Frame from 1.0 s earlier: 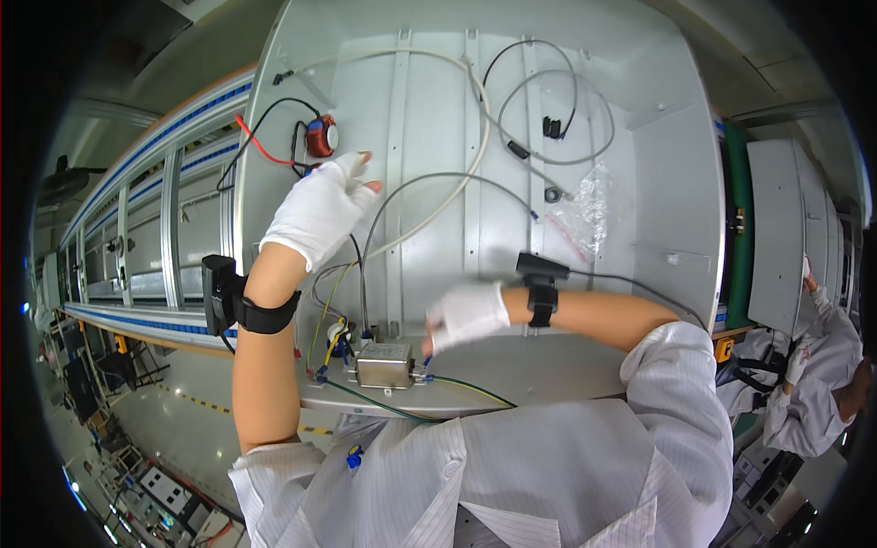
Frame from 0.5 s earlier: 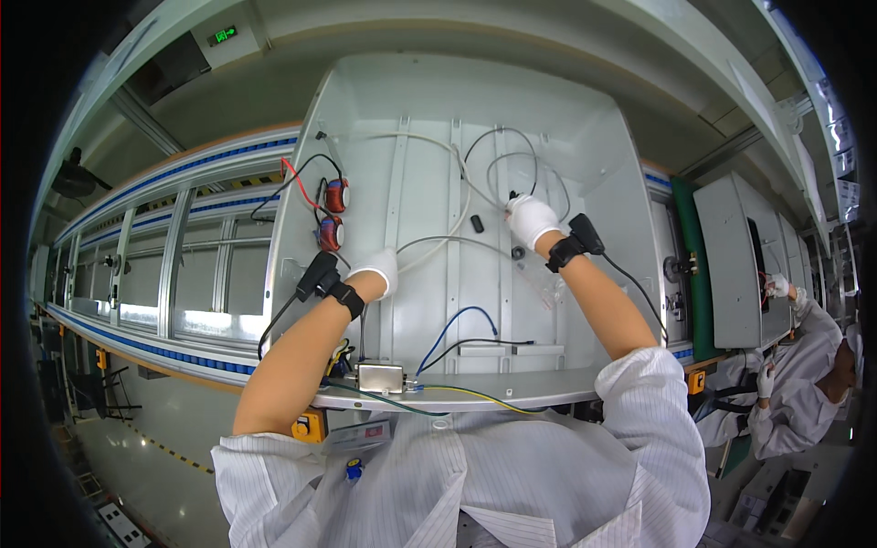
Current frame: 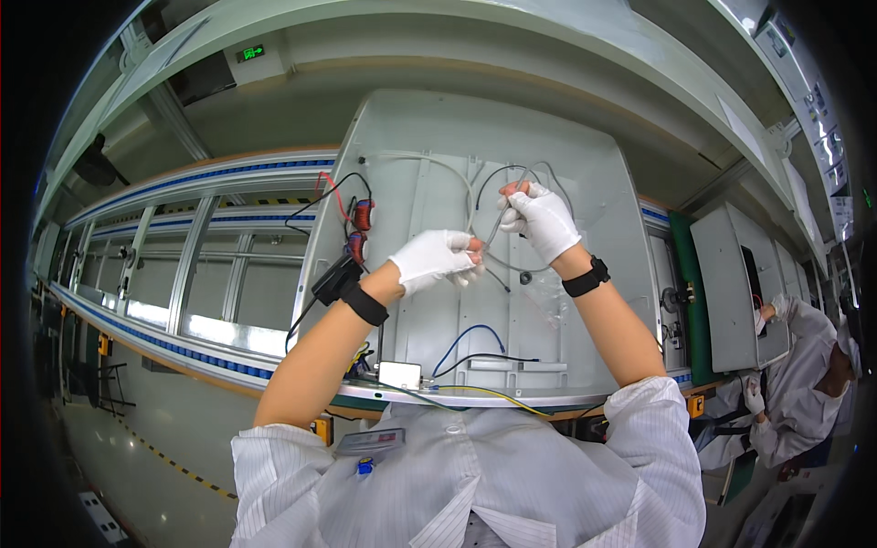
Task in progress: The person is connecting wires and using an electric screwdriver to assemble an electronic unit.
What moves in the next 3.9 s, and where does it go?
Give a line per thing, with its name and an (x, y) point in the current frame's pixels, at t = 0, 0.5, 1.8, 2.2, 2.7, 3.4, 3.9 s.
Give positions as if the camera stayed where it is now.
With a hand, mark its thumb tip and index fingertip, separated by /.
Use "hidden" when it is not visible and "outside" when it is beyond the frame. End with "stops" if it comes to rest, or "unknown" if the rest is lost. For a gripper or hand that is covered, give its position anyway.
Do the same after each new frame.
thin gray looped cable: (497, 225) (479, 213) (452, 198) (450, 199) (447, 199) (451, 200) (457, 205)
left hand: (474, 248)/(482, 246) (428, 251)/(422, 243) (424, 246)/(420, 229) (422, 248)/(417, 231) (423, 246)/(418, 228) (427, 248)/(422, 231) (431, 251)/(427, 232)
right hand: (513, 192)/(505, 190) (434, 308)/(434, 303) (382, 371)/(386, 367) (384, 369)/(388, 366) (388, 369)/(390, 367) (378, 379)/(378, 376) (378, 380)/(377, 377)

